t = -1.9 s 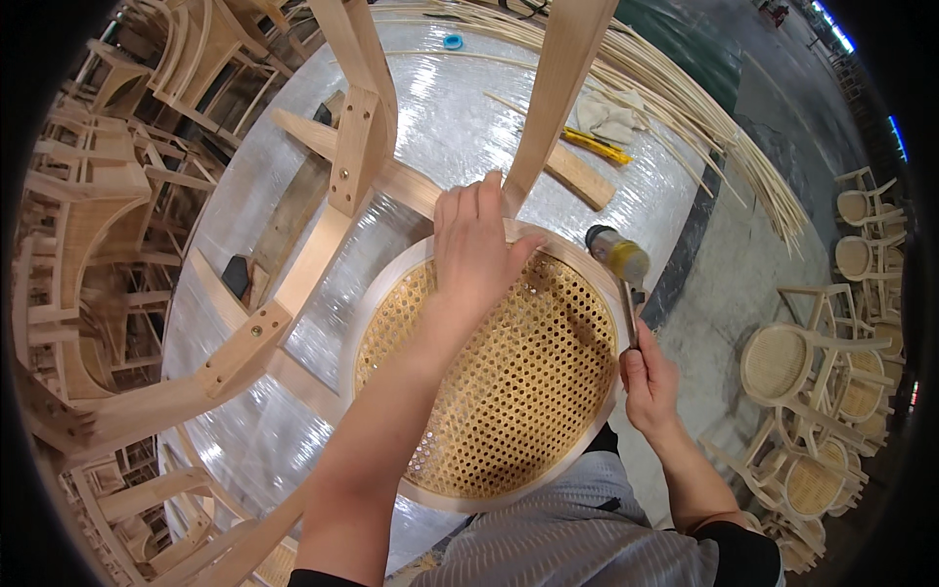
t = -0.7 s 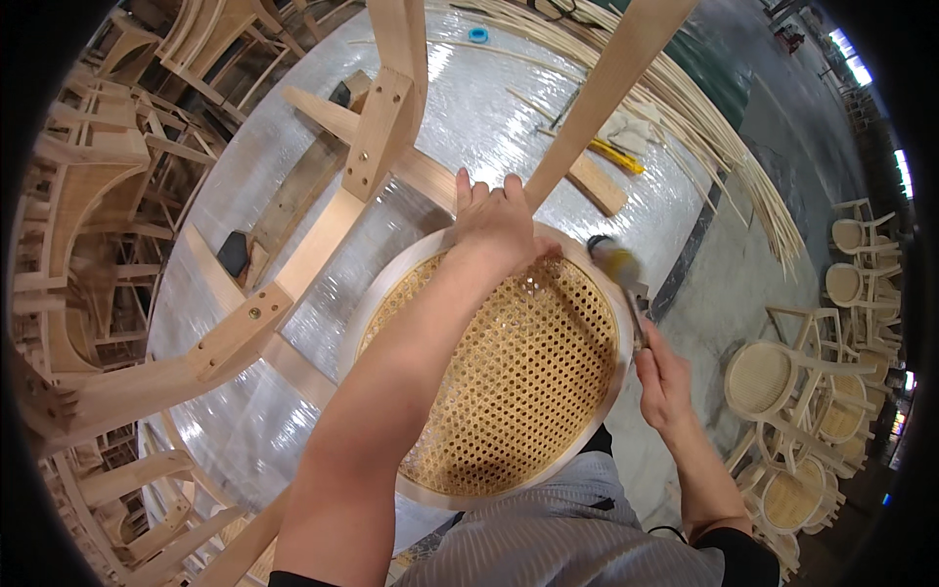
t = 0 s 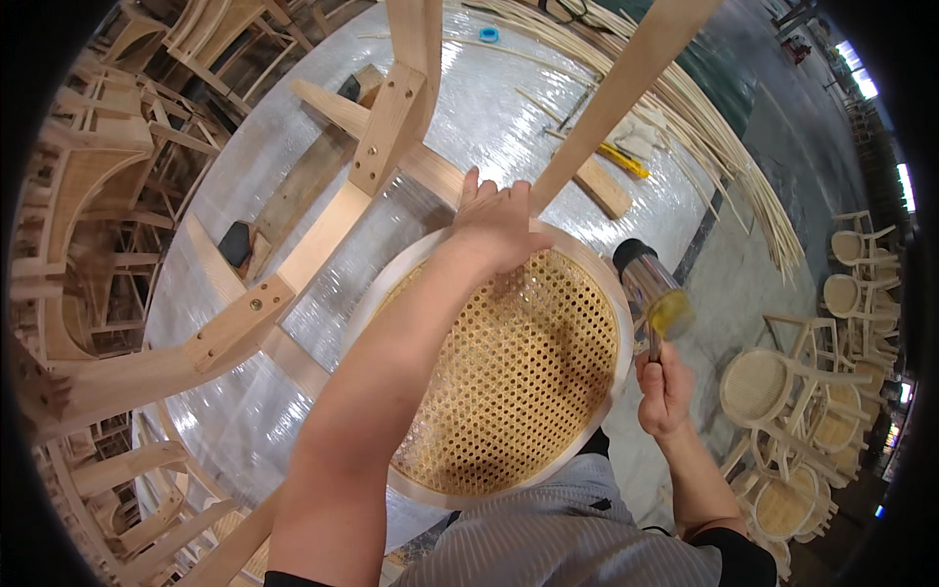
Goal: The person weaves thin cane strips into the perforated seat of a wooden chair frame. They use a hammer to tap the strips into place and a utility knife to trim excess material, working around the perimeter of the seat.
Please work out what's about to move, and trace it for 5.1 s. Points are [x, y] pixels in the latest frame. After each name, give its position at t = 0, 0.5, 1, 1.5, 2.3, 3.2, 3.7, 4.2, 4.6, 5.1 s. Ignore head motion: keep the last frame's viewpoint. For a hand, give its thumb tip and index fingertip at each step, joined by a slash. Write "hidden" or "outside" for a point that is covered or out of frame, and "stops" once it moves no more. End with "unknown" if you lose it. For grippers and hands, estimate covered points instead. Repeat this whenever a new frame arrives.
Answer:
mallet with yellow and black head: [653, 316] [597, 283] [601, 260] [558, 240] [626, 302] [638, 307] [642, 314] [633, 310] [627, 311] [639, 297]
wooden chair frame with round cane panel: [496, 360] [495, 362] [479, 363] [471, 364] [494, 375] [494, 375] [494, 375] [494, 375] [493, 360] [493, 359]
left hand: [550, 240]/[517, 190] [523, 230]/[523, 192] [415, 220]/[410, 237] [408, 228]/[409, 246] [397, 224]/[392, 232] [362, 344]/[375, 343] [384, 396]/[404, 396] [368, 254]/[374, 246] [390, 236]/[380, 267] [391, 237]/[385, 270]
right hand: [646, 362]/[644, 330] [628, 334]/[621, 302] [620, 318]/[610, 286] [600, 299]/[595, 272] [652, 352]/[649, 334] [653, 355]/[646, 338] [651, 364]/[643, 347] [648, 368]/[644, 349] [648, 358]/[647, 334] [646, 332]/[642, 313]

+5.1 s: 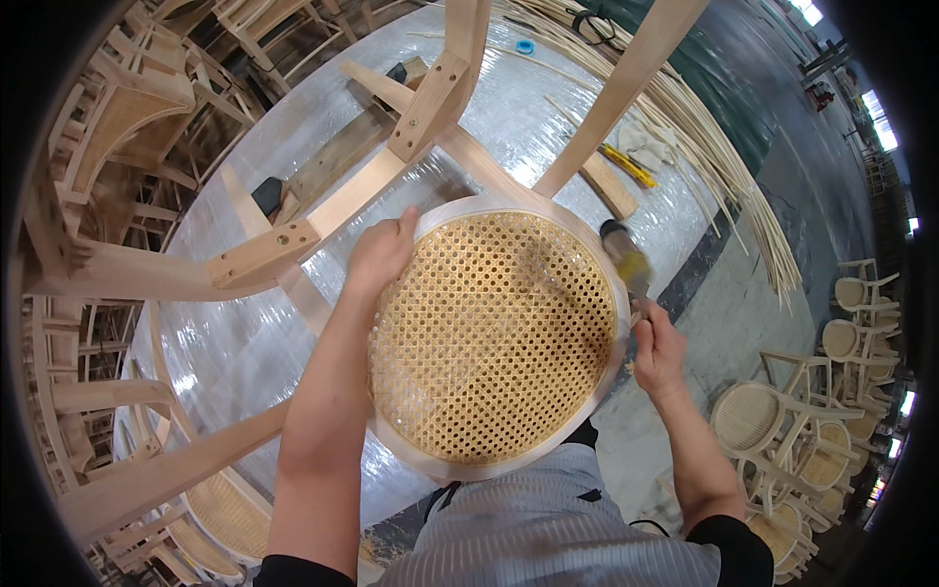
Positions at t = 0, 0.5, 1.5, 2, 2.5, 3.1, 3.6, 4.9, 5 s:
mallet with yellow and black head: [634, 283] [608, 240] [701, 211] [656, 69] [650, 57] [612, 279] [683, 314] [666, 285] [650, 310]
wooden chair frame with round cane panel: [493, 330] [489, 331] [470, 339] [486, 362] [487, 352] [482, 342] [491, 327] stops
wooden wedge block: [609, 185] [609, 185] [609, 185] [609, 185] [609, 185] [609, 185] [609, 185] [327, 342] [341, 296]
left hand: [413, 207]/[400, 241] [404, 211]/[403, 237] [350, 348]/[365, 327] [194, 444]/[210, 419] [200, 428]/[214, 402] [198, 422]/[211, 388] [537, 377]/[538, 369] [373, 354]/[295, 313] [366, 307]/[316, 258]
right hand: [639, 316]/[636, 299] [629, 290]/[624, 274] [649, 224]/[645, 229] [639, 67]/[595, 61] [626, 47]/[593, 59] [614, 325]/[610, 322] [677, 350]/[684, 360] [670, 319]/[674, 328] [652, 345]/[656, 353]

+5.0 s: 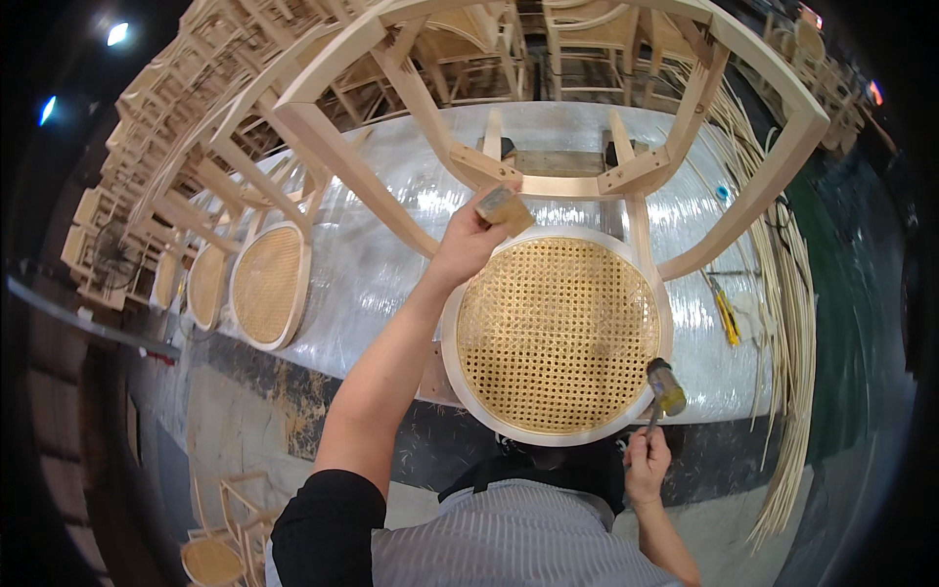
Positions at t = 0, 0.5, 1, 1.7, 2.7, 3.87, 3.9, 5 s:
mallet with yellow and black head: [657, 409] [613, 434] [627, 316] [598, 198] [675, 168] [587, 206] [572, 222] [650, 168]
wooden wedge block: [505, 213] [555, 215] [571, 219] [559, 215] [566, 228] [556, 219] [557, 227] [579, 218]
left hand: [514, 224]/[513, 182] [555, 223]/[564, 200] [561, 227]/[563, 208] [554, 222]/[554, 206] [561, 232]/[559, 215] [550, 227]/[547, 215] [549, 227]/[547, 214] [573, 226]/[574, 203]
right hand: [639, 434]/[636, 446] [591, 455]/[588, 465] [618, 366]/[620, 347] [620, 256]/[624, 227] [634, 248]/[644, 210] [605, 262]/[603, 233] [604, 261]/[602, 234] [642, 243]/[639, 231]

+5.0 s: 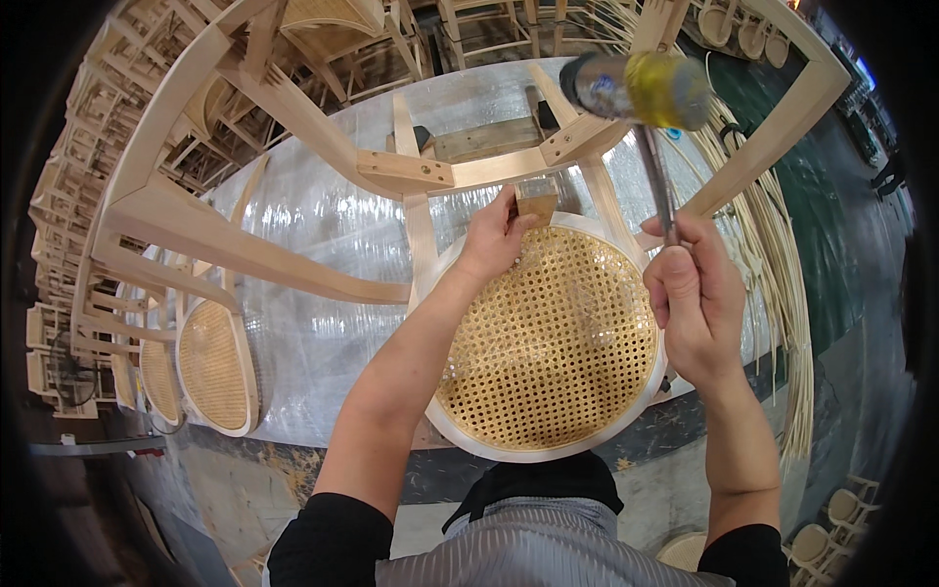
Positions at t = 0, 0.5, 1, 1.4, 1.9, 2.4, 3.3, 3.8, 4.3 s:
mallet with yellow and black head: [647, 144] [596, 201] [625, 164] [599, 192] [650, 171] [623, 196] [645, 175] [652, 220] [636, 219]
wooden wedge block: [537, 203] [553, 208] [555, 204] [558, 206] [549, 196] [573, 204] [576, 209] [595, 214] [597, 226]
left hand: [533, 215]/[527, 187] [536, 212]/[536, 190] [543, 217]/[541, 194] [547, 217]/[541, 194] [546, 208]/[541, 186] [565, 216]/[560, 197] [566, 220]/[566, 202] [590, 224]/[591, 207] [592, 229]/[604, 208]
right hand: [655, 251]/[644, 231] [639, 241]/[632, 223] [657, 236]/[643, 217] [641, 243]/[634, 225] [670, 246]/[662, 240] [667, 253]/[662, 241] [669, 257]/[664, 248] [688, 271]/[681, 255] [671, 269]/[666, 258]

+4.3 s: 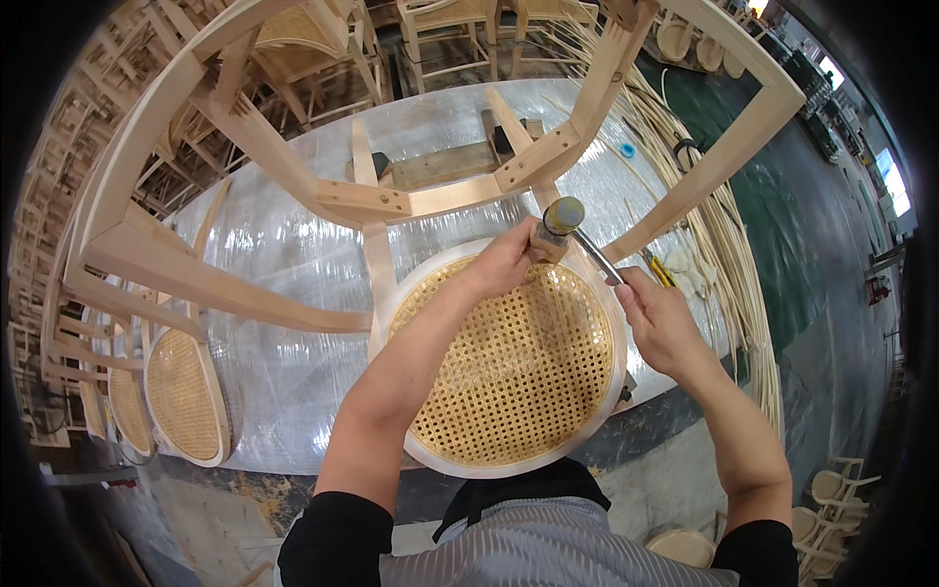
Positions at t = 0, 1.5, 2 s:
mallet with yellow and black head: [584, 242] [599, 272] [634, 239]
wooden wedge block: [547, 248] [561, 264] [559, 262]
left hand: [543, 252]/[554, 230] [556, 264]/[568, 246] [553, 269]/[567, 250]
right hand: [619, 287]/[615, 276] [641, 309]/[636, 291] [651, 307]/[644, 284]

